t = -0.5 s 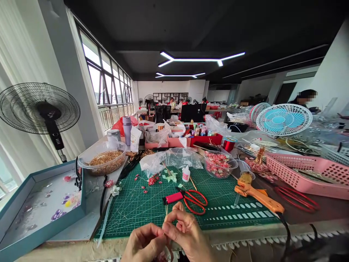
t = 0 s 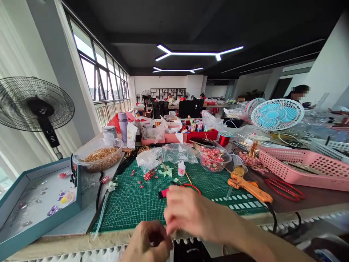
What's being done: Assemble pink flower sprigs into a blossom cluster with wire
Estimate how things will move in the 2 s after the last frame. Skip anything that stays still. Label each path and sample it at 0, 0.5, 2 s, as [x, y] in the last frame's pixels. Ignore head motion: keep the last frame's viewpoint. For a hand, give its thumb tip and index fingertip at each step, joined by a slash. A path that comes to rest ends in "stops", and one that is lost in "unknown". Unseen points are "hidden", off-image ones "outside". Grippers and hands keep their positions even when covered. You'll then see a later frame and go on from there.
thin pale green wire: [171, 234] [173, 218] [186, 223]
right hand: [163, 233]/[174, 238] [174, 246]/[183, 249] [185, 234]/[190, 244]

